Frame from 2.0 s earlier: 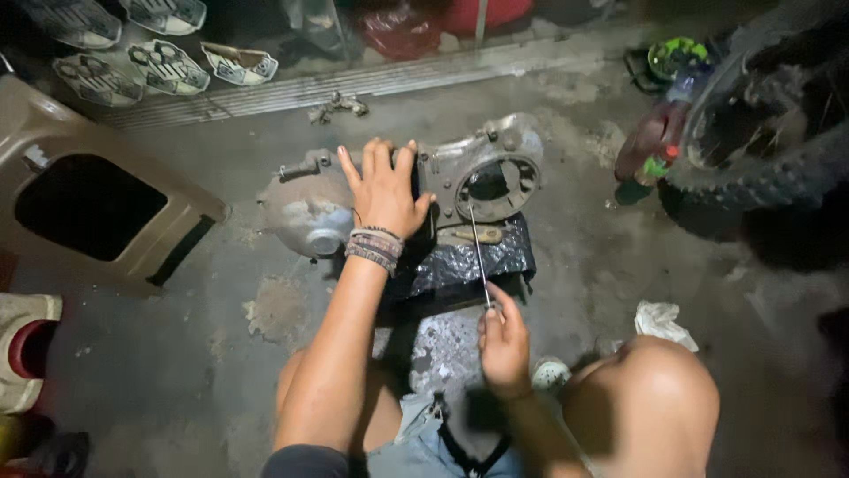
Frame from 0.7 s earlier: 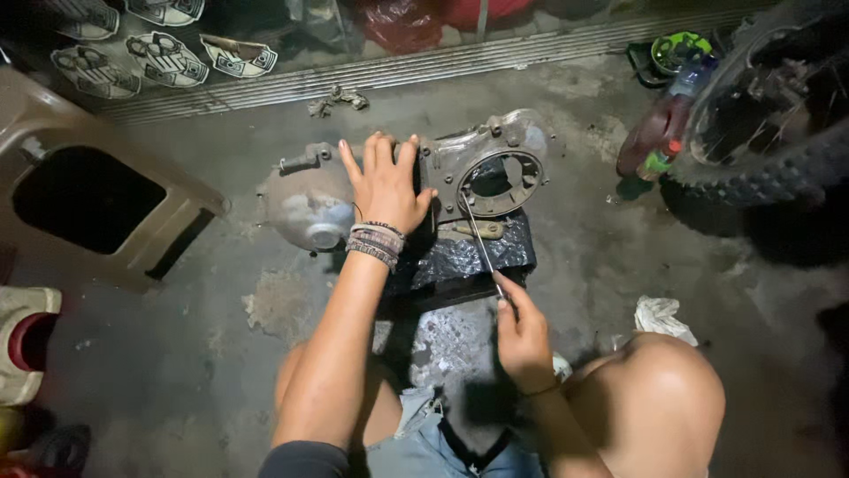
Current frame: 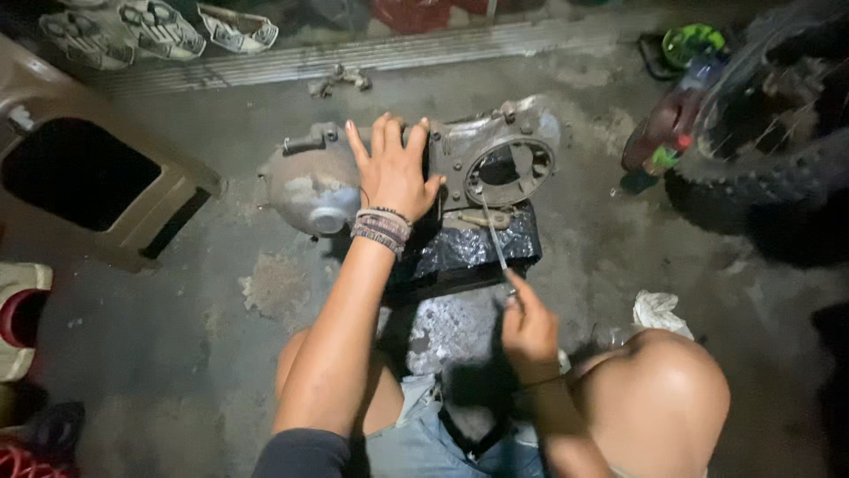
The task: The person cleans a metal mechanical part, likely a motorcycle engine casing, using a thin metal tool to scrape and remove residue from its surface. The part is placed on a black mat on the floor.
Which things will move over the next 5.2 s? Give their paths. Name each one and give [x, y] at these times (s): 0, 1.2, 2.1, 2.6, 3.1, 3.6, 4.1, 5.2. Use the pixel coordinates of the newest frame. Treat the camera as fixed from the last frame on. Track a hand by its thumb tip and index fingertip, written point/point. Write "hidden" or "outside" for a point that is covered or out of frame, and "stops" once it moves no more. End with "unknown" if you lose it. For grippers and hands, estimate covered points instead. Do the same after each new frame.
right hand: [515, 304]/[511, 272] [532, 303]/[524, 273] [506, 305]/[500, 272] [508, 294]/[505, 269] [509, 295]/[508, 268] [503, 299]/[502, 272] [508, 300]/[503, 271] [528, 301]/[524, 276]

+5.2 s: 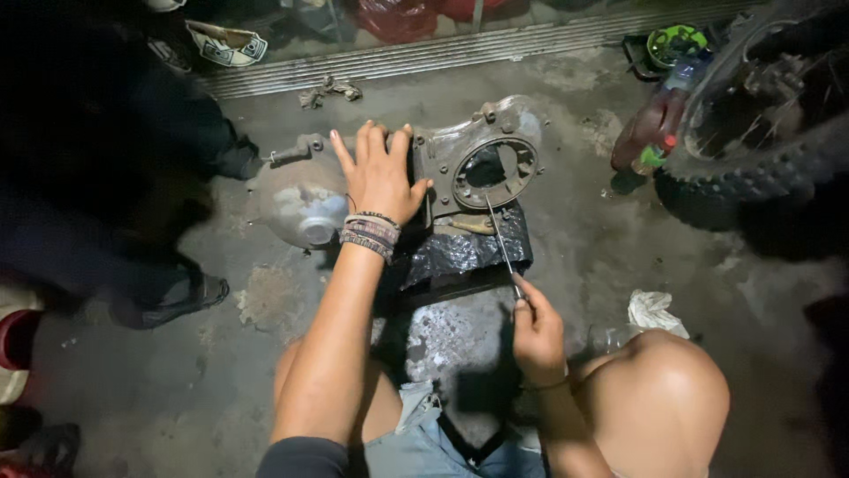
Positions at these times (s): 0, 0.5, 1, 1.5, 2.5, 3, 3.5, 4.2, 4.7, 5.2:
thin metal screwdriver: [505, 256] [536, 244] [525, 253] [506, 260] [525, 255] [526, 250] [527, 250] [523, 261] [520, 255] [514, 251]
right hand: [519, 305]/[515, 280] [563, 287]/[550, 260] [548, 290]/[534, 265] [522, 305]/[511, 272] [542, 292]/[535, 262] [539, 289]/[532, 261] [540, 291]/[531, 261] [546, 289]/[534, 260] [539, 301]/[528, 270] [537, 294]/[524, 265]

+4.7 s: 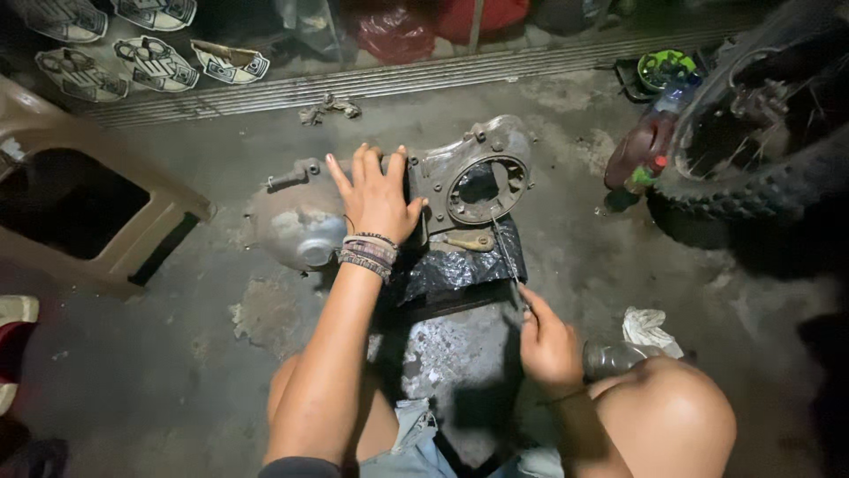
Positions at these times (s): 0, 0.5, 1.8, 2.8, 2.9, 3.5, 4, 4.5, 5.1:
thin metal screwdriver: [512, 272] [506, 269] [509, 271] [491, 273] [500, 275] [479, 273] [478, 270] stops
right hand: [531, 318]/[520, 287] [529, 311]/[516, 282] [523, 314]/[514, 289] [512, 326]/[500, 297] [519, 326]/[507, 298] [497, 328]/[489, 299] [497, 323]/[487, 294] stops

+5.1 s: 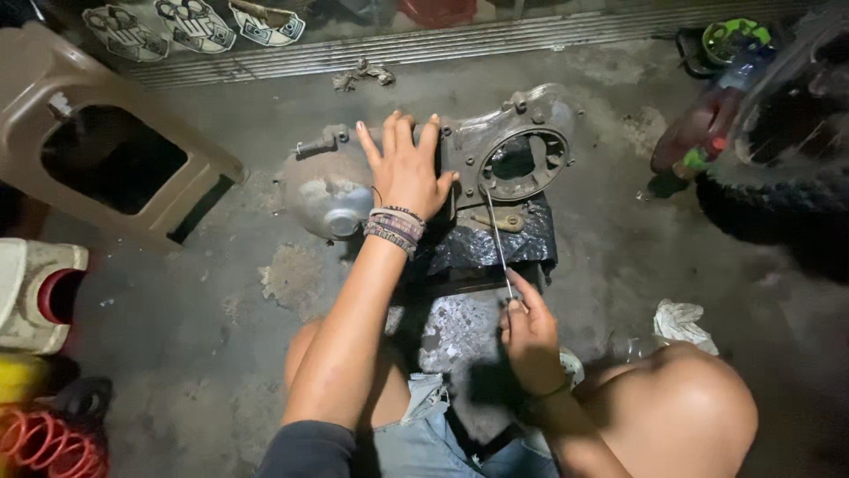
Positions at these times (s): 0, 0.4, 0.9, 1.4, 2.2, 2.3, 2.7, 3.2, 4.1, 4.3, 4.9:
thin metal screwdriver: [500, 250] [504, 247] [500, 247] [541, 267] [574, 229] [572, 224] [577, 221] [586, 207] [579, 197] [582, 191] [587, 195]
right hand: [517, 305]/[512, 273] [519, 304]/[513, 270] [519, 304]/[512, 273] [560, 304]/[555, 280] [583, 283]/[580, 253] [582, 278]/[579, 248] [595, 269]/[583, 240] [606, 247]/[596, 224] [606, 249]/[586, 214] [604, 248]/[590, 209] [612, 254]/[596, 221]

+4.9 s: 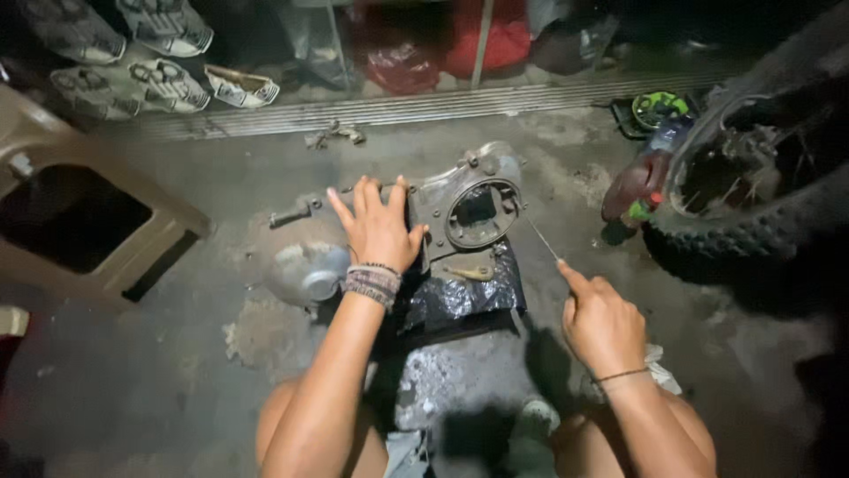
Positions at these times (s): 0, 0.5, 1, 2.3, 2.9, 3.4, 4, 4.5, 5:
thin metal screwdriver: [548, 247] [548, 249] [542, 231] [552, 254] [547, 264] [545, 276] [539, 259] [532, 272] [545, 276]
left hand: [418, 230]/[401, 183] [419, 228]/[400, 180] [419, 229]/[401, 181] [419, 228]/[401, 181] [441, 237]/[451, 183] stops
right hand: [575, 301]/[559, 270] [572, 291]/[554, 262] [573, 289]/[558, 256] [578, 295]/[564, 269] [574, 307]/[558, 283] [565, 322]/[552, 293] [566, 306]/[552, 281] [554, 315]/[537, 288] [565, 305]/[550, 283]

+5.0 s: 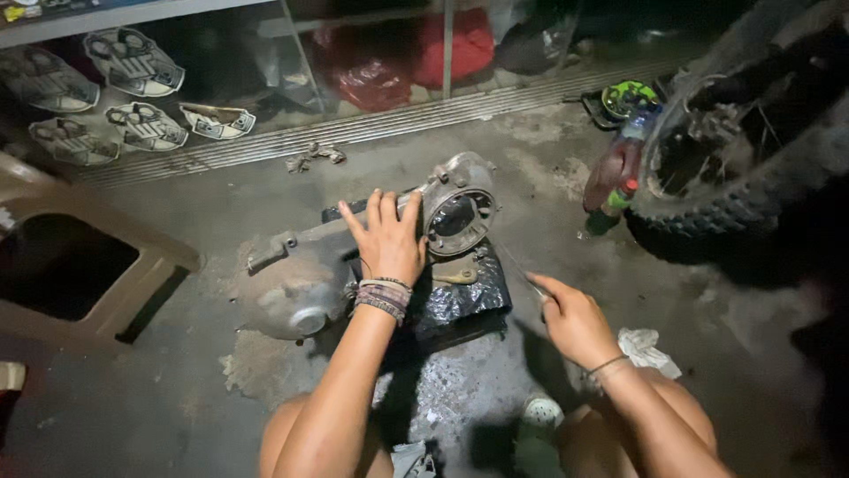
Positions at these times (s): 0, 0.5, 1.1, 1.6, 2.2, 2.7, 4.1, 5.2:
thin metal screwdriver: [524, 274] [509, 259] [512, 245] [517, 258] [531, 256] [525, 251] [516, 259] [519, 268]
right hand: [546, 300]/[530, 280] [546, 303]/[529, 283] [550, 300]/[533, 271] [547, 302]/[531, 278] [566, 299]/[553, 274] [576, 297]/[555, 274] [555, 313]/[537, 285] [546, 293]/[532, 277]

